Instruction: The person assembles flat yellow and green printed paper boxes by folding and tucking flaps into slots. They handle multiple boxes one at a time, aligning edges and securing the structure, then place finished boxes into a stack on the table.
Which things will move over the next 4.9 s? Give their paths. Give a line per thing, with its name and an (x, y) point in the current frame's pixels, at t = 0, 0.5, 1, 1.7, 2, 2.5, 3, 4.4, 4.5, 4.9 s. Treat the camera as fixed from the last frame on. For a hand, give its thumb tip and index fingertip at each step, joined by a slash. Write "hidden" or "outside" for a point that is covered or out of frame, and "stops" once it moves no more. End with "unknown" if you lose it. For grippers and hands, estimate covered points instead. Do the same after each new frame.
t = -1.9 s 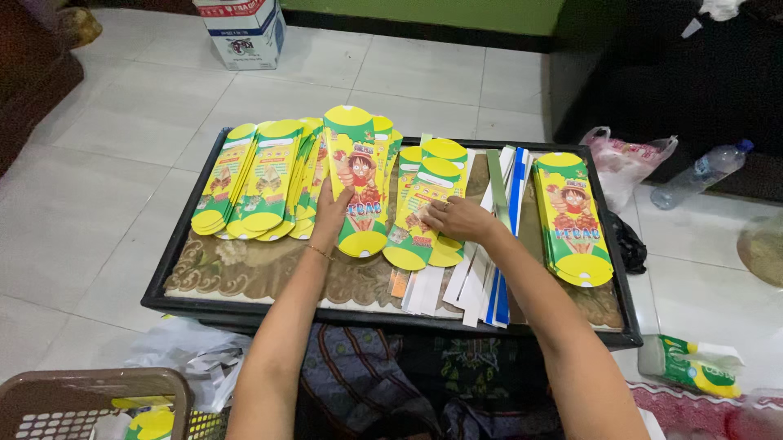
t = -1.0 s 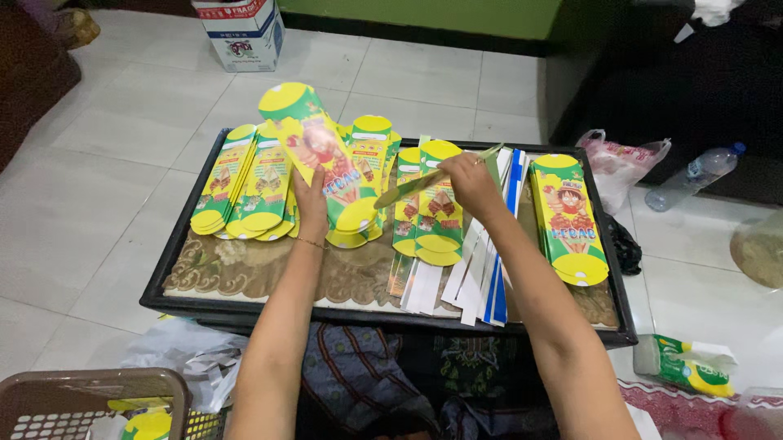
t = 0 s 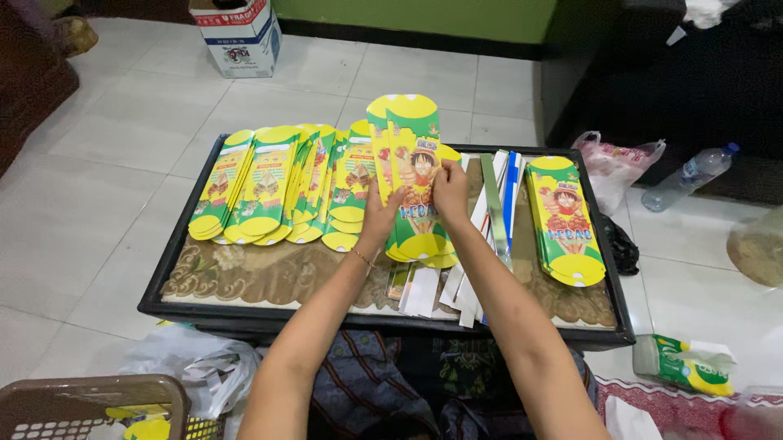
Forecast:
small bunch of flat yellow-green kebab boxes: (384, 175) (434, 186) (527, 198) (543, 216) (543, 218) (542, 218) (544, 218) hidden hidden hidden
flat yellow-green kebab box: (417, 177) (439, 183) (534, 195) (549, 214) (549, 216) (549, 216) (551, 216) (559, 215) (566, 215) (573, 216)
left hand: (402, 190)/(393, 172) (428, 190)/(415, 167) (522, 210)/(516, 182) (543, 231)/(528, 206) (544, 226)/(513, 206) (546, 231)/(517, 202) (549, 228)/(519, 198) (510, 201)/(494, 173) (493, 193)/(483, 162) (431, 206)/(420, 185)
right hand: (441, 171)/(438, 164) (443, 179)/(453, 162) (533, 190)/(541, 172) (554, 208)/(560, 202) (552, 210)/(564, 204) (553, 212)/(568, 203) (555, 219)/(572, 201) (543, 198)/(564, 184) (516, 192)/(538, 171) (455, 212)/(456, 205)

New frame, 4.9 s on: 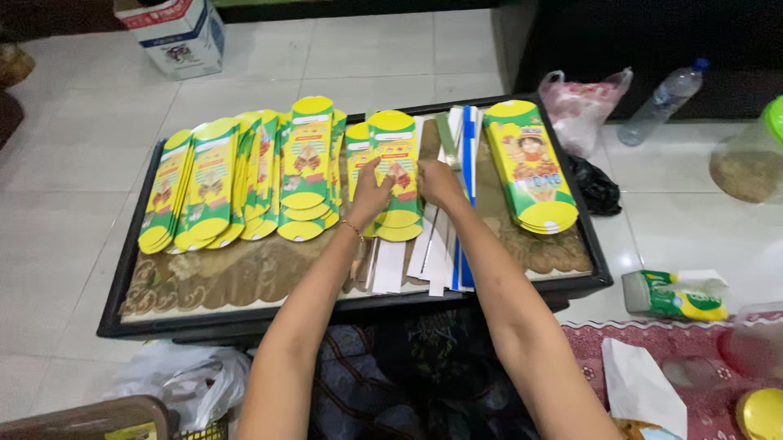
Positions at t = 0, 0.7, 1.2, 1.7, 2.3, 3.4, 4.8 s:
flat yellow-green kebab box: (395, 169) (393, 162) (385, 134) (367, 73) (351, 71) (343, 86) (286, 85)
flat yellow-green kebab box: hidden (382, 196) (382, 196) (382, 196) (382, 196) (380, 155) (357, 127)
left hand: (392, 177)/(378, 158) (381, 170)/(372, 160) (370, 150)/(368, 136) (346, 95)/(355, 92) (357, 97)/(351, 86) (353, 113)/(341, 91) (302, 108)/(279, 81)
right hand: (417, 179)/(418, 172) (411, 167)/(419, 151) (409, 142)/(406, 128) (397, 81)/(394, 77) (374, 120)/(375, 101) (400, 116)/(405, 118) (421, 137)/(409, 123)

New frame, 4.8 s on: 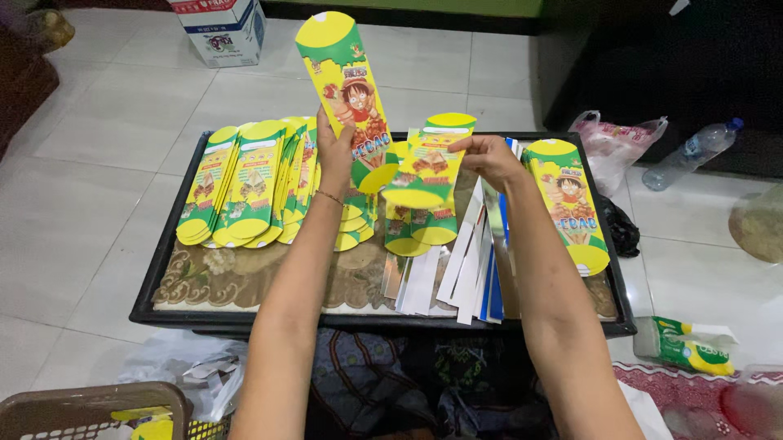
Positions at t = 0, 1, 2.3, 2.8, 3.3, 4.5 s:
flat yellow-green kebab box: (349, 104) (366, 110) (349, 167) (346, 190) (342, 184) (321, 177)
flat yellow-green kebab box: (429, 161) (410, 113) (378, 178) (372, 196) (362, 183) (336, 180)
flat yellow-green kebab box: (434, 218) (434, 218) (430, 186) (428, 167) (388, 183) (362, 178)
left hand: (352, 124)/(334, 95) (384, 131)/(385, 115) (366, 179)/(341, 150) (359, 198)/(362, 182) (355, 181)/(361, 182) (354, 191)/(312, 156)
right hand: (463, 165)/(453, 149) (442, 119)/(439, 135) (435, 210)/(455, 183) (440, 170)/(437, 169) (415, 165)/(409, 159) (376, 184)/(379, 164)

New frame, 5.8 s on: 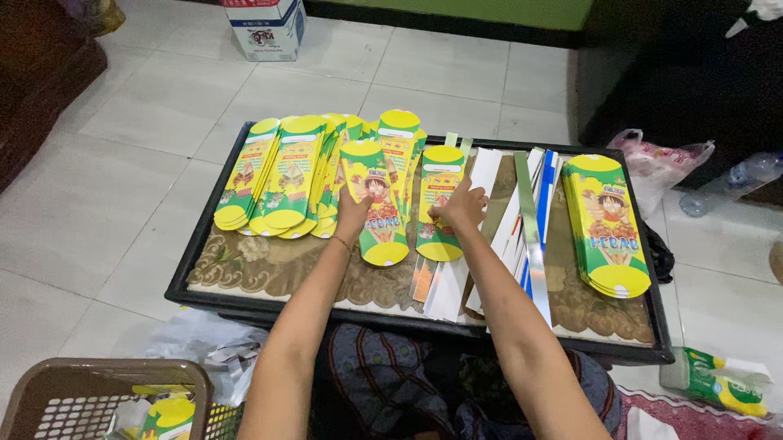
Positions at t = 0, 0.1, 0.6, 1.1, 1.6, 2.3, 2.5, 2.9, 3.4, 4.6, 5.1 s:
flat yellow-green kebab box: (373, 202) (374, 202) (374, 201) (370, 202) (366, 192) (365, 173) hidden hidden hidden hidden hidden
flat yellow-green kebab box: (440, 203) (441, 203) (441, 171) (394, 179) (390, 178) (389, 165) (406, 164) (447, 165) (540, 175) (577, 225) (591, 227)
left hand: (372, 197)/(353, 183) (373, 197)/(355, 184) (365, 191)/(358, 179) (365, 182)/(369, 169) (358, 162)/(369, 158) (376, 159)/(368, 143) (392, 158)/(389, 144) (431, 157)/(433, 151) (520, 167)/(519, 163) (567, 229)/(550, 198) (585, 191)/(560, 157)
right hand: (429, 214)/(466, 181) (429, 214)/(466, 180) (447, 168)/(447, 162) (420, 176)/(404, 168) (407, 179)/(398, 174) (417, 164)/(425, 140) (418, 167)/(427, 137) (457, 167)/(471, 139) (547, 172)/(563, 146) (590, 218)/(602, 206) (571, 274)/(587, 213)

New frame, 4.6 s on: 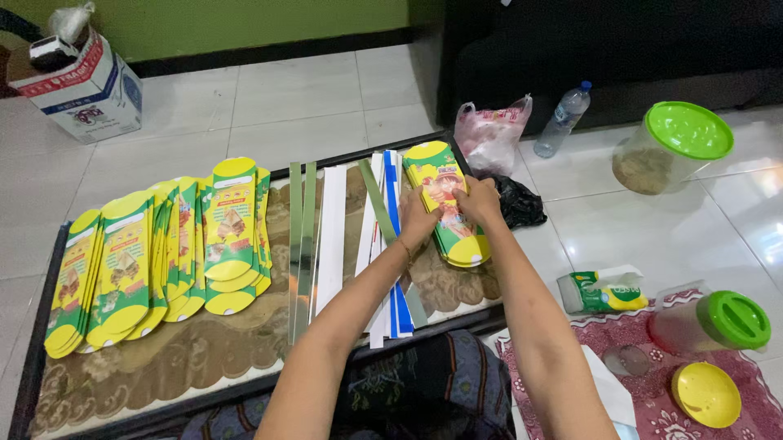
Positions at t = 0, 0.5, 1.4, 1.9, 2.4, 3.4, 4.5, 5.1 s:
flat yellow-green kebab box: (447, 203) (456, 201) (449, 202) (447, 202) (445, 200) (459, 193) stops
stack of flat yellow-green kebab boxes: (235, 236) (235, 236) (235, 236) (235, 236) (235, 236) (235, 236) (245, 217) (225, 213)
flat yellow-green kebab box: hidden hidden hidden hidden hidden hidden (257, 203) (237, 201)
left hand: (442, 210)/(420, 187) (446, 171)/(416, 147) (450, 150)/(410, 141) (446, 150)/(412, 146) (445, 149)/(407, 132) (311, 204)/(273, 184) (267, 253)/(234, 242) (237, 229)/(240, 226)
right hand: (455, 194)/(462, 179) (449, 250)/(442, 192) (455, 282)/(422, 225) (451, 281)/(420, 225) (450, 290)/(424, 222) (353, 214)/(368, 179) (277, 215)/(291, 212) (249, 217)/(250, 211)

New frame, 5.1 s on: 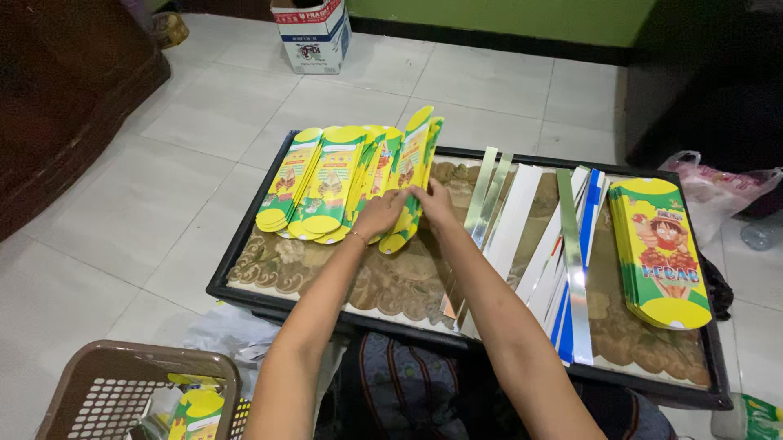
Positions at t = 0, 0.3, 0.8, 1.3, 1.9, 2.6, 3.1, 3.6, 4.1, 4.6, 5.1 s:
stack of flat yellow-green kebab boxes: (411, 178) (390, 178) (383, 183) (408, 191) (408, 192) (412, 210) stops
flat yellow-green kebab box: (410, 169) (391, 172) (386, 176) (411, 183) (409, 184) (400, 172) (383, 135) (421, 112) (431, 140) (401, 170) (405, 177)
left hand: (406, 195)/(402, 192) (395, 182)/(385, 194) (376, 203)/(369, 193) (410, 215)/(390, 197) (416, 219)/(396, 189) (412, 201)/(393, 193) (366, 169)/(377, 163) (405, 169)/(404, 147) (422, 192)/(413, 150) (423, 191)/(423, 144) (423, 184)/(420, 156)
right hand: (412, 187)/(413, 181) (403, 177)/(391, 184) (399, 189)/(387, 199) (421, 205)/(430, 189) (427, 209)/(439, 187) (415, 189)/(417, 172) (414, 168)/(415, 156) (416, 144)/(443, 110) (411, 176)/(444, 132) (407, 217)/(411, 161) (404, 217)/(405, 170)

